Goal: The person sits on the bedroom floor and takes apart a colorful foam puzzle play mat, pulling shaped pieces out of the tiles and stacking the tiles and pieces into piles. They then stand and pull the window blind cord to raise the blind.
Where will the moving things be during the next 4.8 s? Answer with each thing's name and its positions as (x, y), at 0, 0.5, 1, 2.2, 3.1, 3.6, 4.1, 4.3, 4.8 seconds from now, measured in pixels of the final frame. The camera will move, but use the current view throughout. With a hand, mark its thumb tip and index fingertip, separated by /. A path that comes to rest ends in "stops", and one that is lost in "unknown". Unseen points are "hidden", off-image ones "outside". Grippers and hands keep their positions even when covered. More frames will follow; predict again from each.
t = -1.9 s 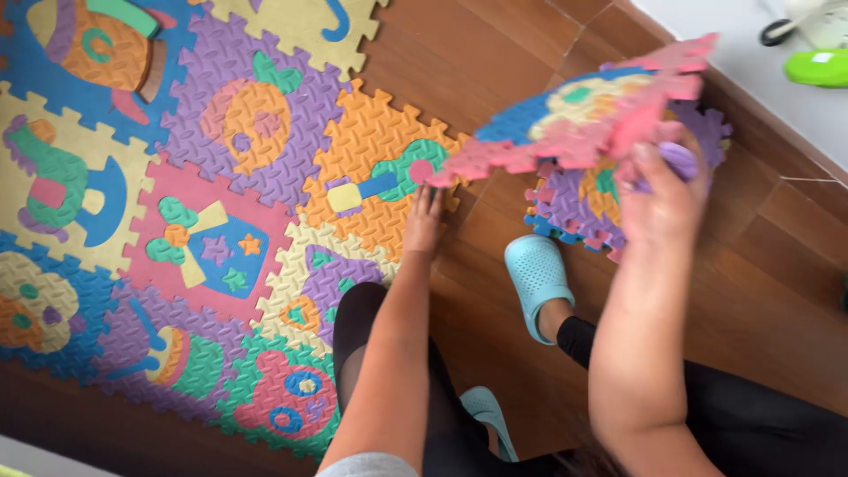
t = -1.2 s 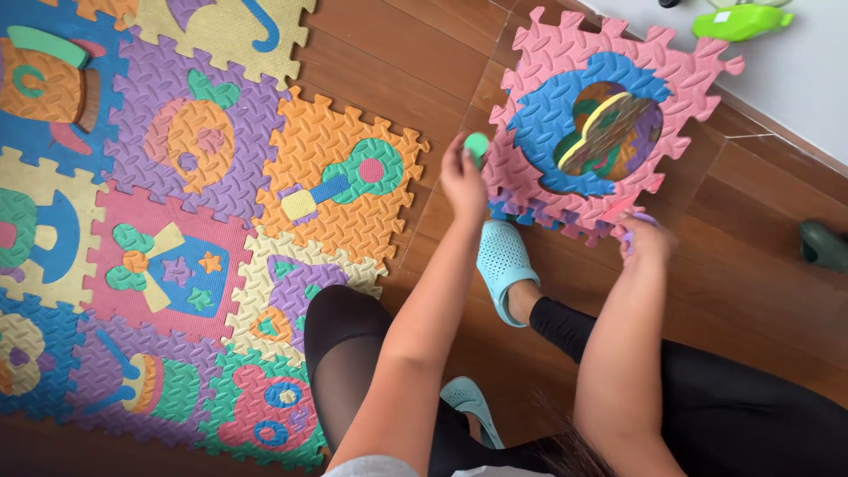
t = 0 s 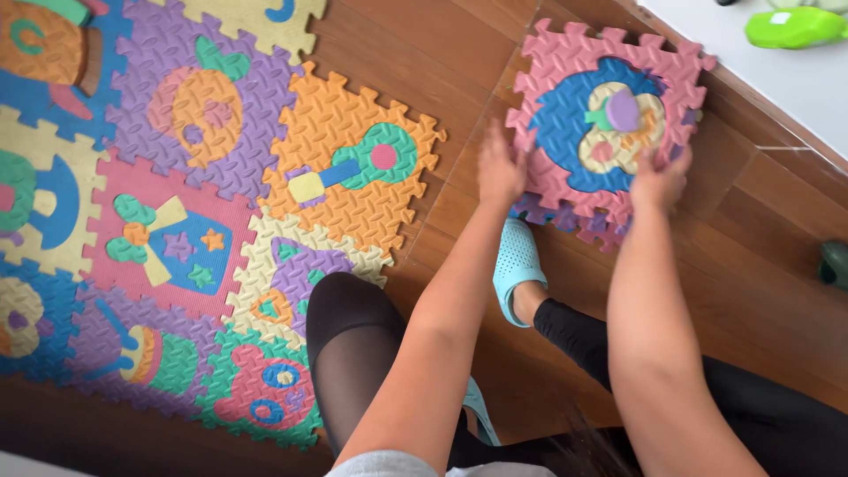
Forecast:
pink foam tile with blue lion: (607, 122) (641, 146) (607, 152) stops
orange foam guitar tile: (351, 162) (351, 162) (351, 162) (497, 179) (539, 168) stops
green and blue foam guitar piece: (374, 158) (374, 158) (374, 158) (374, 158) (459, 179) (461, 170) (592, 122) (564, 196) (545, 202)
yellow and purple foam guitar head: (305, 187) (305, 187) (305, 187) (305, 187) (305, 187) (305, 187) (305, 187) (305, 187) (322, 208)
left hand: (527, 138)/(498, 112) (558, 158)/(540, 123) (358, 231)/(287, 197) (321, 270)/(262, 206) (320, 267)/(262, 216) (319, 267)/(263, 214) (320, 259)/(261, 206) (319, 260)/(262, 209) (320, 271)/(261, 215)
right hand: (643, 151)/(688, 137) (671, 189)/(701, 212) (443, 212)/(464, 209) (525, 232)/(527, 214) (481, 209)/(445, 168) (468, 196)/(446, 183) (627, 127)/(616, 91) (578, 188)/(558, 144) (335, 223)/(300, 202)

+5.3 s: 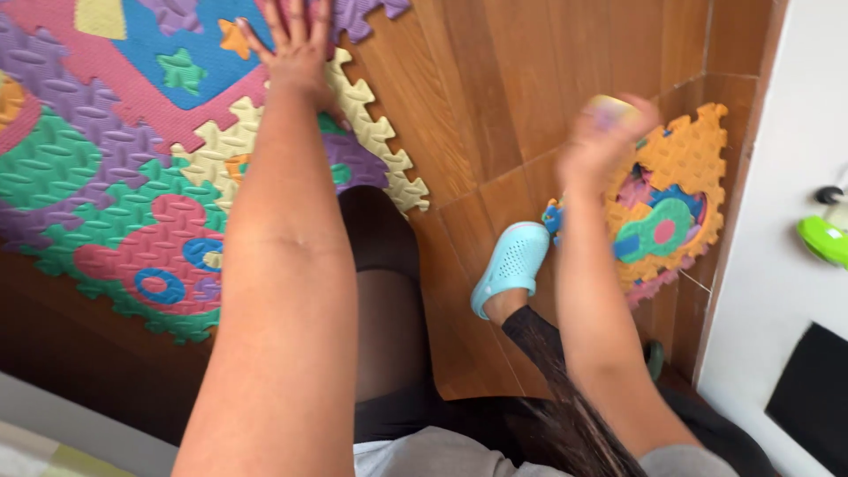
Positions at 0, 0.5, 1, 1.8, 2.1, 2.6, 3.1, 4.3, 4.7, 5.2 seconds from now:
yellow and purple foam guitar head: (611, 114) (656, 219) stops
purple foam tile with orange fruit: outside outside outside outside (374, 67) (450, 167) (486, 221) (540, 328) (546, 311) (586, 311)
yellow foam umbrella tile: hidden hidden outside outside outside (567, 22) (594, 69) (607, 148) (616, 143) (632, 124)
blue foam rocket tile: hidden hidden hidden hidden outside outside outside (290, 30) (449, 1) outside
orange foam tile with green and blue picture: hidden hidden hidden hidden hidden outside outside (489, 64) (439, 2) outside
left hand: (344, 125)/outside (347, 126)/outside (339, 150)/(321, 19) (333, 141)/(309, 12) (330, 97)/(313, 38) (319, 106)/(304, 72) (288, 96)/(258, 81) (271, 133)/(260, 124) (432, 94)/(424, 103) (464, 31)/(457, 26)
right hand: (600, 112)/(629, 100) (605, 115)/(624, 95) (399, 7)/(402, 11) (459, 48)/(462, 23) (453, 156)/(448, 143) (496, 220)/(494, 217) (531, 247)/(539, 246) (579, 292)/(583, 289) (564, 294)/(567, 292) (601, 319)/(608, 322)

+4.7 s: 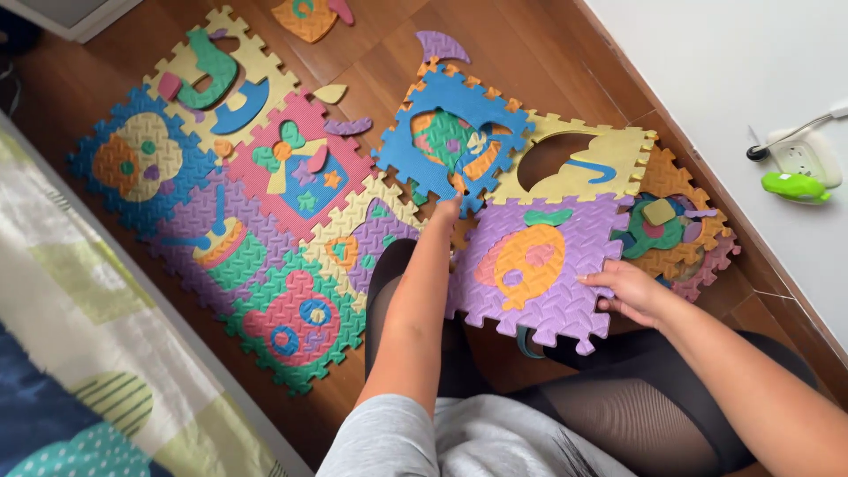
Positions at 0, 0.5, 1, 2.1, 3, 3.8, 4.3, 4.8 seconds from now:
purple foam tile with orange fruit: (533, 265) (546, 266) (617, 295) (459, 232) (399, 219) (499, 147) (652, 202) (702, 203)
yellow foam umbrella tile: (576, 162) (575, 147) (624, 134) (537, 155) (599, 104) (526, 159) (661, 216) (710, 223)
blue foam rocket tile: (453, 136) (449, 100) (340, 105) hidden (329, 123) (410, 109) (631, 166) (644, 166)
orange foam tile with green and blue picture: (448, 139) (445, 104) (346, 109) (461, 307) hidden (415, 81) (597, 161) (636, 149)
left hand: (460, 190)/(459, 199) (458, 144)/(456, 144) (352, 143)/(347, 138) (448, 277)/(469, 254) (372, 300)/(377, 263) (487, 246)/(489, 224) (612, 306)/(596, 291) (608, 221)/(576, 203)
right hand: (583, 278)/(588, 278) (617, 284)/(625, 286) (704, 316)/(696, 316) (506, 257)/(515, 272) (622, 167)/(627, 156) (576, 231)/(598, 221) (682, 274)/(728, 287) (652, 259)/(676, 245)

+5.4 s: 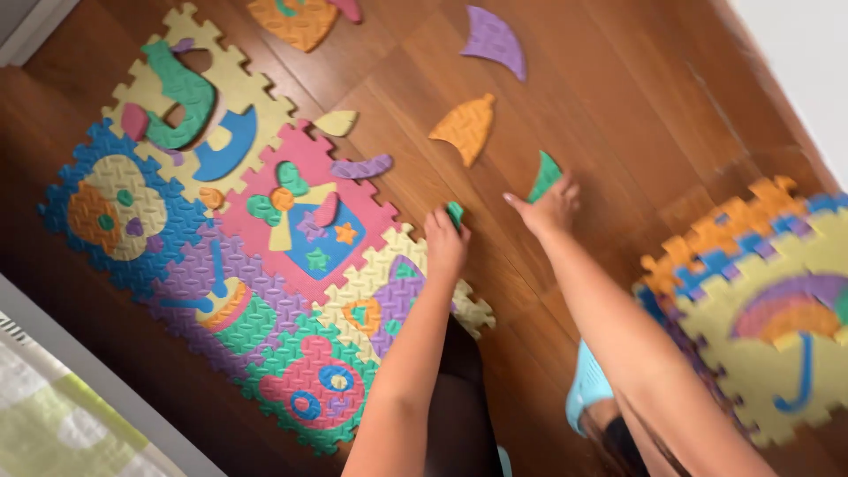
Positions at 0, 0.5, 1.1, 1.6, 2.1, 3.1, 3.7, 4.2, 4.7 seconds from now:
green foam umbrella segment: (545, 176) (449, 157) (469, 75) (481, 72) (485, 76) (749, 225) (844, 354) stops
orange foam umbrella segment: (465, 127) (421, 124) (447, 76) (469, 77) (476, 84) (732, 272) outside stops
purple foam umbrella segment: (494, 41) (494, 41) (494, 41) (445, 28) (454, 32) outside outside outside outside
green curved foam strip: (454, 215) (323, 149) (285, 52) (327, 29) (332, 72) (645, 252) (840, 288) (824, 334) (824, 334)
purple curved foam strip: (360, 167) (366, 171) (331, 61) (357, 31) (362, 77) (627, 198) (820, 258) (811, 317) (811, 317)
small yellow pointed foam piece: (335, 123) (340, 144) hidden hidden hidden hidden hidden hidden hidden
orange foam rocket body with pink fin: (294, 16) (294, 16) (250, 35) (276, 22) (357, 93) (727, 263) outside hidden hidden
yellow foam tile with purple cat: (398, 298) (398, 298) (398, 298) (398, 298) (398, 298) (398, 298) (398, 298) (398, 298) (391, 333)
green foam tile with pink bear: (313, 384) (313, 384) (313, 384) (313, 384) (313, 384) (313, 384) (313, 384) (313, 384) (294, 431)
left hand: (459, 224)/(438, 203) (370, 193)/(339, 123) (332, 87)/(301, 45) (350, 61)/(328, 33) (373, 107)/(337, 55) (656, 214)/(633, 207) (817, 280)/(739, 246) (392, 316)/(330, 318) (408, 355)/(335, 347)
right hand: (510, 200)/(571, 168) (466, 189)/(454, 118) (473, 99)/(497, 55) (484, 97)/(510, 44) (483, 99)/(513, 47) (704, 229)/(809, 188) outside (570, 268)/(570, 250) (468, 278)/(484, 252)

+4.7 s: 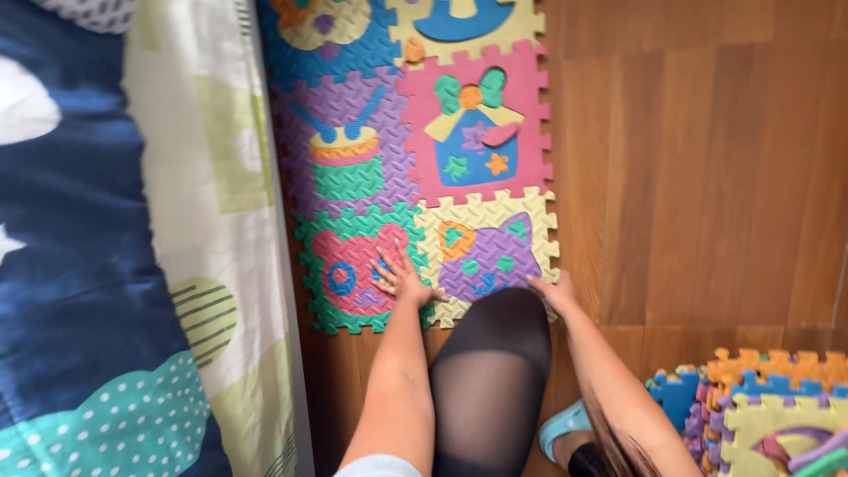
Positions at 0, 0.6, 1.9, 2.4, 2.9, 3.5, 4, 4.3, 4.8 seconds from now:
yellow foam tile with purple cat: (486, 257) (554, 271) hidden hidden (812, 431) outside outside outside outside
pink foam gift tile: (474, 122) (542, 147) hidden hidden (704, 272) (698, 275) outside outside outside
green foam tile with pink bear: (360, 268) (416, 273) (523, 286) stops
purple foam drum tile: (344, 146) (406, 160) (554, 172) stops
left hand: (447, 294)/(392, 241) (492, 306)/(446, 241) (502, 324)/(503, 245) (501, 314)/(501, 240) (659, 341)/(651, 250) (734, 341)/(719, 331) outside/(843, 421) outside (748, 426)/(758, 422)
right hand: (532, 274)/(556, 264) (595, 278)/(607, 268) unknown

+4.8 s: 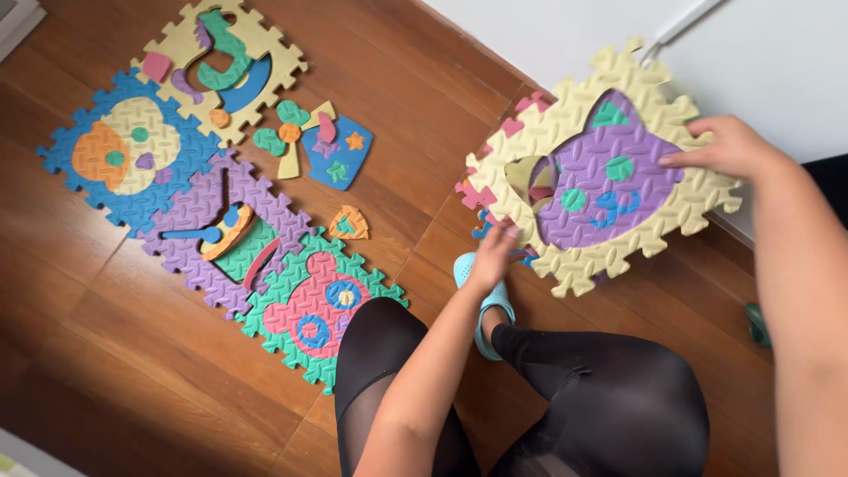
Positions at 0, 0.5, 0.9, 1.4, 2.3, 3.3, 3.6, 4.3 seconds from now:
yellow foam tile with purple cat: (603, 172) (605, 201) (598, 192) (560, 221) (560, 221) (560, 221) (560, 221) hidden
green foam tile with pink bear: (321, 309) (321, 309) (321, 309) (321, 309) (367, 332) (417, 320) (480, 292) (578, 212)
orange foam cat ear piece: (348, 223) (348, 223) (348, 223) (355, 236) (405, 270) (430, 280) (505, 261) (599, 138)
purple foam drum tile: (228, 233) (228, 233) (228, 233) (228, 233) (241, 267) (282, 253) stops
left hand: (507, 229)/(517, 218) (558, 256)/(525, 231) (547, 249)/(542, 234) (294, 297)/(280, 278) (325, 373)/(335, 356) (278, 266)/(238, 247) (277, 264)/(235, 247) (270, 256)/(226, 241)
right hand: (666, 165)/(693, 128) (586, 209)/(617, 173) (554, 209)/(579, 175) (383, 263)/(357, 233) (389, 267)/(383, 262) (430, 290)/(422, 283) (513, 274)/(500, 264) (597, 211)/(616, 180)

